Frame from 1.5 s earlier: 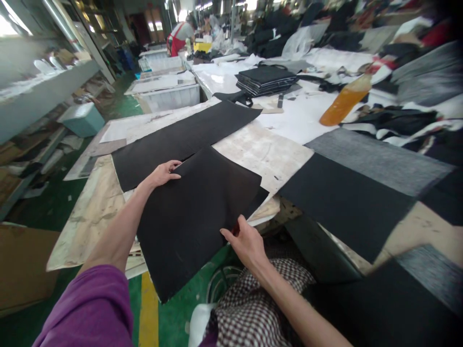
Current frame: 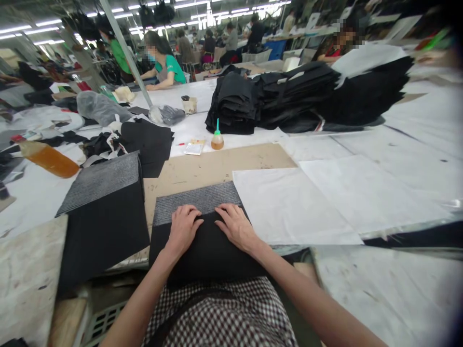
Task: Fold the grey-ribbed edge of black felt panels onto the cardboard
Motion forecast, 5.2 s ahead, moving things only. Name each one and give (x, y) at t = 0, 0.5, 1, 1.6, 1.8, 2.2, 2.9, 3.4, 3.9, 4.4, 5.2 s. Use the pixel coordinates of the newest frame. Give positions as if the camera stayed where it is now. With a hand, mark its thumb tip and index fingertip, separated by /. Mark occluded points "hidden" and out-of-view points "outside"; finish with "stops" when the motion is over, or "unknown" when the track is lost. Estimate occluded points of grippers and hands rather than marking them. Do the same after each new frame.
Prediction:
black felt panel with grey-ribbed edge: (206, 239) (209, 241) (210, 242) (216, 239) (217, 239) (218, 239) (216, 244) (210, 245) (199, 245) (195, 245) (195, 246)
left hand: (200, 220)/(202, 216) (204, 222)/(207, 222) (164, 225)/(164, 212) (224, 209)/(226, 205) (223, 209)/(226, 204) (222, 209)/(228, 209) (219, 213)/(225, 208) (195, 218)/(203, 214) (179, 222)/(187, 217) (162, 228)/(174, 220) (144, 232)/(154, 225)
right hand: (219, 221)/(214, 210) (221, 220)/(210, 211) (234, 211)/(231, 203) (240, 208)/(236, 203) (242, 203)/(238, 203) (244, 205)/(239, 207) (240, 214)/(230, 204) (235, 220)/(219, 209) (208, 228)/(196, 214) (197, 225)/(186, 216) (175, 231)/(161, 221)

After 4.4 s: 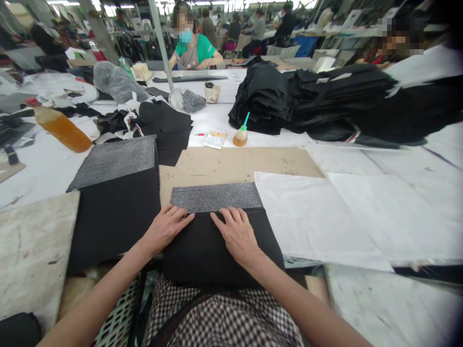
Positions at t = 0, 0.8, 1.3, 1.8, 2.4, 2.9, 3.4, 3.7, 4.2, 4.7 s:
black felt panel with grey-ribbed edge: (218, 247) (213, 248) (222, 252) (230, 254) (235, 256) (219, 253) outside outside outside outside
left hand: (184, 222)/(196, 216) (163, 224)/(174, 218) (155, 227)/(165, 220) (184, 230)/(186, 221) (179, 221)/(174, 220) (171, 235)/(155, 207) outside unknown
right hand: (222, 226)/(210, 214) (197, 227)/(183, 215) (196, 229)/(184, 217) (259, 224)/(248, 212) (270, 225)/(271, 201) (253, 232)/(250, 222) unknown

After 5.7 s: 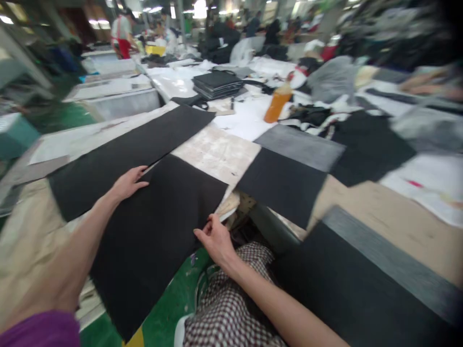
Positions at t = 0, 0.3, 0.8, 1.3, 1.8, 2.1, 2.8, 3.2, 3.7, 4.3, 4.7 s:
black felt panel with grey-ribbed edge: (156, 231) (229, 192) stops
black felt panel with grey-ribbed edge: (362, 294) (362, 294) (362, 294) (364, 302) (375, 315) (371, 319) (367, 315) (370, 317) (372, 315) (369, 314) (373, 316)
right hand: (196, 230)/(204, 224) (242, 239)/(251, 221) outside outside outside outside outside outside outside outside outside

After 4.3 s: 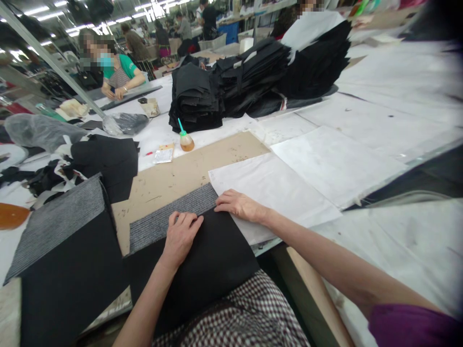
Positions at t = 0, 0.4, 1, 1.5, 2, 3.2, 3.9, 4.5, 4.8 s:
black felt panel with grey-ribbed edge: (195, 266) (195, 267) (197, 271) (193, 268) (191, 268) (193, 269) (194, 271) (194, 269) (183, 263)
left hand: (196, 224)/(203, 218) (196, 226)/(203, 219) (174, 236)/(182, 230) (160, 244)/(169, 236) (142, 257)/(154, 246) (108, 274)/(120, 264) (124, 277)/(133, 261) (137, 270)/(138, 263) (100, 268)/(104, 261)
right hand: (221, 211)/(215, 212) (229, 207)/(218, 207) (213, 226)/(196, 220) (188, 241)/(174, 232) (178, 243)/(165, 237) (137, 268)/(123, 261) (143, 267)/(131, 261) (217, 225)/(210, 219) (209, 238)/(207, 213)

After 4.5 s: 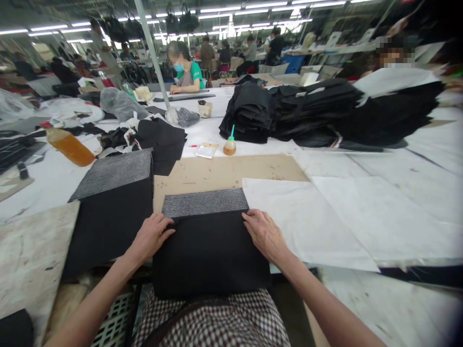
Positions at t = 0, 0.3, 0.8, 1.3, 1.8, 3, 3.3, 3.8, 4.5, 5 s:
black felt panel with grey-ribbed edge: (210, 254) (206, 244) (206, 246) outside outside outside outside outside hidden hidden
black felt panel with grey-ribbed edge: hidden (218, 192) (218, 192) (218, 192) (218, 192) (218, 192) (218, 192) (218, 192) (218, 192) (223, 245)
left hand: (173, 229)/(173, 225) (160, 212)/(160, 209) (155, 246)/(143, 217) outside outside outside outside outside (208, 227)/(211, 223) (227, 214)/(227, 213)

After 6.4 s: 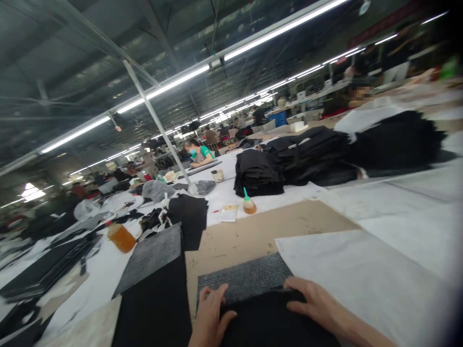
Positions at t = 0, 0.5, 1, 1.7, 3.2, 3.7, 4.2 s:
black felt panel with grey-ribbed edge: (264, 318) (252, 297) (267, 305) outside outside outside outside
left hand: (229, 313)/(229, 286) (222, 296)/(218, 276) (279, 309)/(269, 286) (270, 291)/(277, 285) (247, 300)/(255, 296) (242, 303)/(250, 296) (217, 309)/(228, 304)

